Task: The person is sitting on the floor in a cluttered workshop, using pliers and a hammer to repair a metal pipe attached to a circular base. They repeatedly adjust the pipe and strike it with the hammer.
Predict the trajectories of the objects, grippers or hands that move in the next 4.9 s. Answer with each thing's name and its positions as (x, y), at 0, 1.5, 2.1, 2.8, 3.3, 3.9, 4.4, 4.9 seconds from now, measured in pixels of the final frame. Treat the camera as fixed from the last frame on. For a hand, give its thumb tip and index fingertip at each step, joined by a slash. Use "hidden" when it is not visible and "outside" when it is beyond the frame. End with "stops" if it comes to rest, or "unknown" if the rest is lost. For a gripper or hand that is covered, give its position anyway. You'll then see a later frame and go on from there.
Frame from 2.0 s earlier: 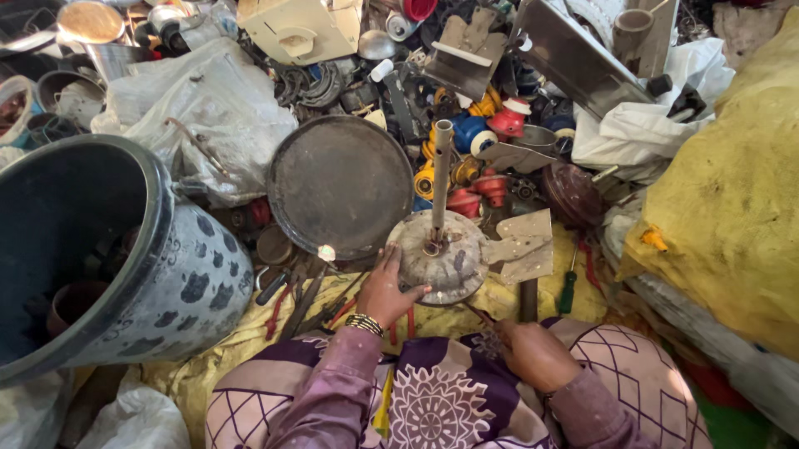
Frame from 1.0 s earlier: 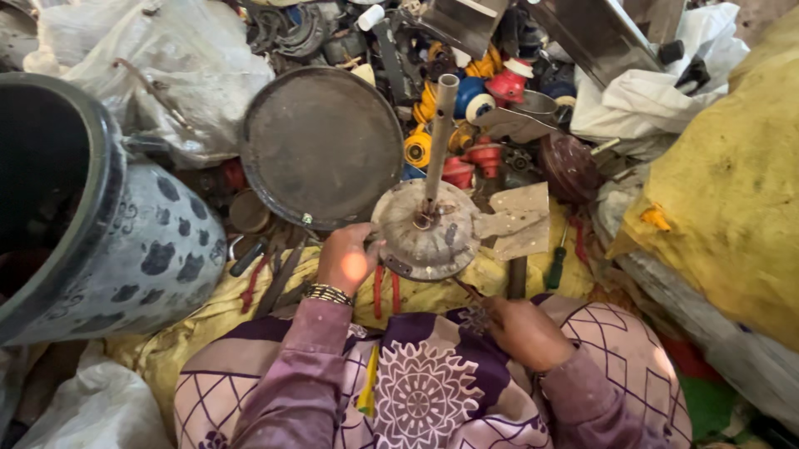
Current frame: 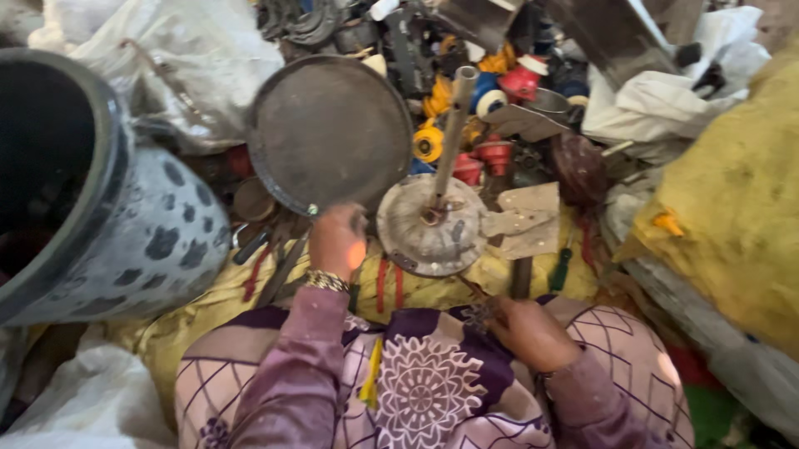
round metal fan motor with upright pipe: (432, 221) (432, 221) (432, 221) (449, 226) (457, 226) stops
long red screwdriver: (487, 301) (487, 305) (512, 316) (609, 246) (576, 224) (569, 218) (560, 206) (563, 207)
left hand: (362, 216)/(361, 207) (358, 226)/(362, 207) (355, 206)/(353, 194) (472, 253)/(445, 187) (477, 253)/(452, 191) stops
right hand: (489, 325)/(496, 311) (486, 329)/(492, 316) (527, 329)/(520, 314) (639, 267)/(633, 240) (613, 239)/(595, 215) (598, 227)/(583, 208) (575, 208)/(580, 192) (579, 210)/(586, 195)

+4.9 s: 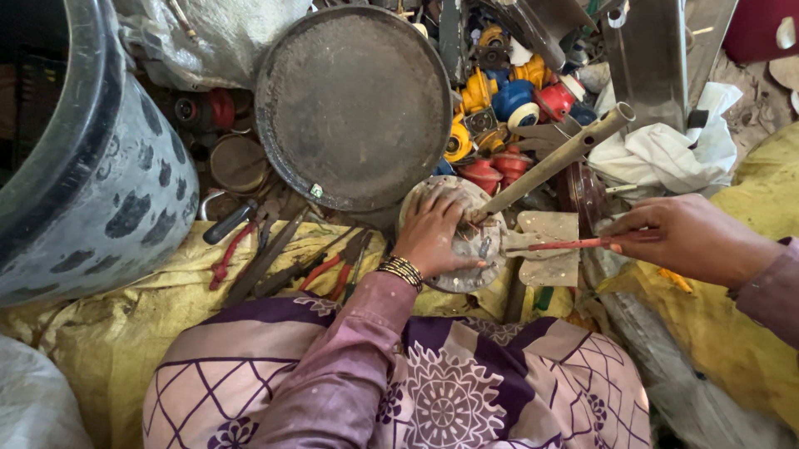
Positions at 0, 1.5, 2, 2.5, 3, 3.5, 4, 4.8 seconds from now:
long red screwdriver: (587, 243) (582, 244) (582, 242) (591, 242) (587, 240) (585, 254) (540, 388) (540, 388)
right hand: (608, 252)/(608, 236) (601, 238)/(609, 222) (596, 243)/(609, 231) (594, 245)/(600, 226) (621, 233)/(637, 224) (618, 262)/(578, 245) (608, 404)/(604, 388) (512, 254)/(513, 240)

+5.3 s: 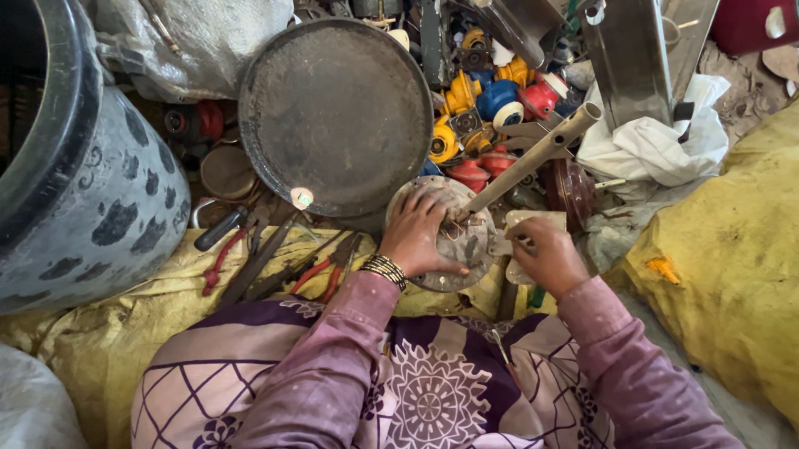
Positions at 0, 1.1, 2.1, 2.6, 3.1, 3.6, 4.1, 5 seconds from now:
long red screwdriver: (514, 377) (514, 377) (569, 230) (565, 221) (566, 218) (564, 215) (566, 214) (548, 211)
right hand: (515, 247)/(511, 237) (558, 446)/(547, 424) (600, 245)/(601, 229) (596, 235)/(602, 221) (598, 228)/(602, 216) (594, 225)/(601, 212) (598, 222)/(604, 209) (583, 204)/(551, 196)

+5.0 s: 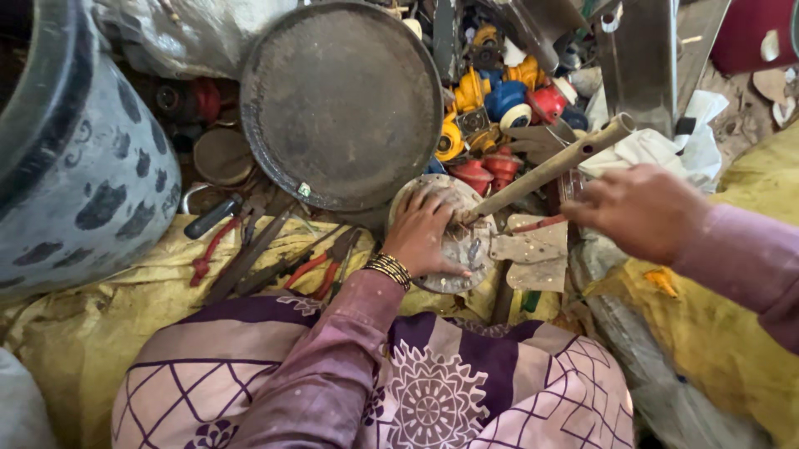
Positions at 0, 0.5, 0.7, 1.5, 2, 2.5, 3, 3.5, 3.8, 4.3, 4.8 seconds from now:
round metal fan motor with upright pipe: (451, 231) (453, 230) (453, 231) (452, 229) (452, 230) (450, 230) (449, 228) (451, 228) (449, 230) (448, 232) (422, 214)
long red screwdriver: (557, 220) (559, 216) (569, 215) (570, 220) (574, 231) (573, 216) (563, 218) (514, 202) (502, 205) stops
flat metal fan blade stub with bracket: (536, 252) (536, 252) (536, 252) (536, 252) (536, 252) (536, 252) (536, 252) (536, 252) (548, 251) (565, 251) (527, 251)
left hand: (466, 275)/(457, 202) (466, 275)/(459, 205) (467, 275)/(459, 204) (466, 274)/(457, 202) (464, 275)/(455, 204) (465, 277)/(455, 202) (465, 274)/(454, 199) (463, 274)/(456, 200) (462, 275)/(453, 200) (474, 265)/(459, 187) (467, 219)/(465, 216)
right hand: (588, 214)/(555, 203) (572, 222)/(581, 201) (596, 196)/(604, 190) (585, 212)/(603, 195) (605, 218)/(626, 218) (607, 211)/(622, 208) (592, 227)/(581, 209) (540, 232)/(548, 216) (489, 231)/(497, 222) (601, 267)/(592, 257) (549, 253)/(528, 248)

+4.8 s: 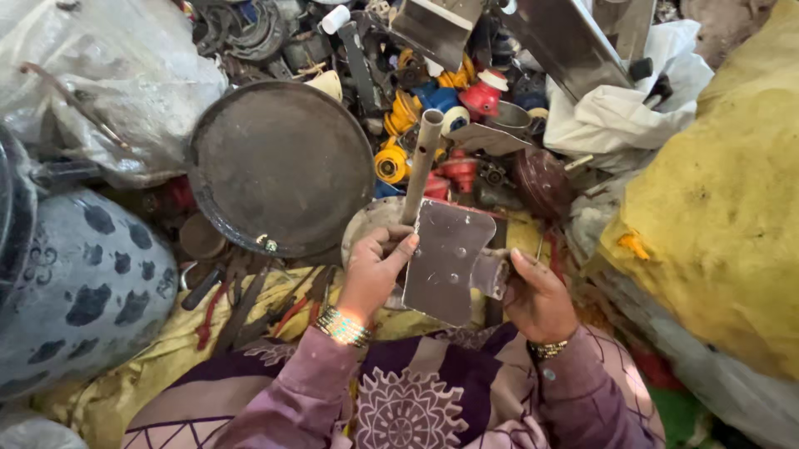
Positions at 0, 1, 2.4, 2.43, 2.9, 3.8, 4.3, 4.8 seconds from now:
round metal fan motor with upright pipe: (393, 244) (393, 244) (393, 244) (393, 244) (402, 243) (409, 242) (446, 246) (448, 253)
long red screwdriver: (469, 208) (454, 207) (588, 176) (586, 176) (565, 186) (539, 199) stops
flat metal fan blade stub with bracket: (451, 262) (497, 302) (488, 107) stops
left hand: (413, 239)/(418, 235) (439, 278)/(441, 263) (433, 241)/(422, 236) (424, 248)/(406, 236) (412, 311)/(345, 256) (425, 281)/(352, 248) (443, 130)/(434, 163) (411, 138)/(394, 183)
right hand: (517, 248)/(492, 248) (503, 225)/(493, 222) (560, 217)/(556, 210) (558, 217)/(551, 211) (546, 224)/(536, 225) (526, 228)/(514, 231) stops

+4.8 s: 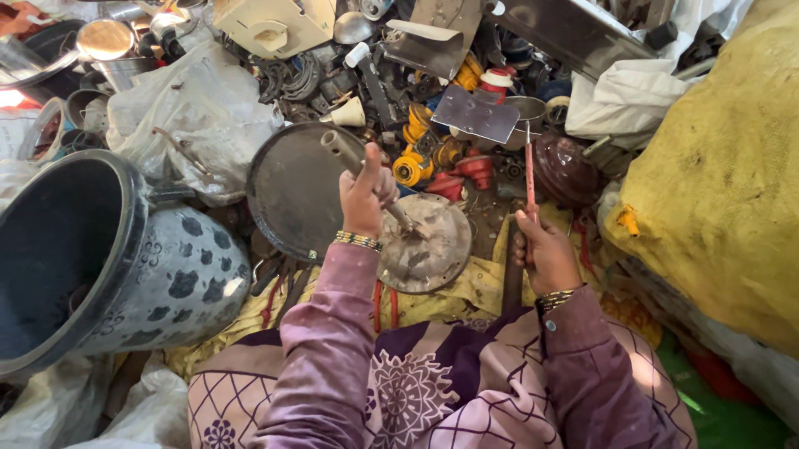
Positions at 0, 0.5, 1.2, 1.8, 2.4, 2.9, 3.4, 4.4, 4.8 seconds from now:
long red screwdriver: (531, 190) (530, 188) (515, 194) (514, 197) (451, 287) (449, 284) (446, 283) (418, 300) (461, 277)
left hand: (368, 149)/(369, 186) (379, 151)/(371, 183) (392, 240)/(387, 234) (388, 179)/(389, 169) (385, 177)/(387, 171) (386, 177)/(389, 169) (385, 175)/(391, 168) (381, 168)/(384, 162) (351, 217)/(352, 216)
right hand: (522, 215)/(516, 218) (522, 216)/(516, 219) (510, 219)/(506, 222) (512, 250)/(512, 234) (464, 324)/(459, 290) (462, 322)/(459, 289) (455, 322)/(458, 288) (432, 324)/(414, 292) (477, 305)/(474, 280)

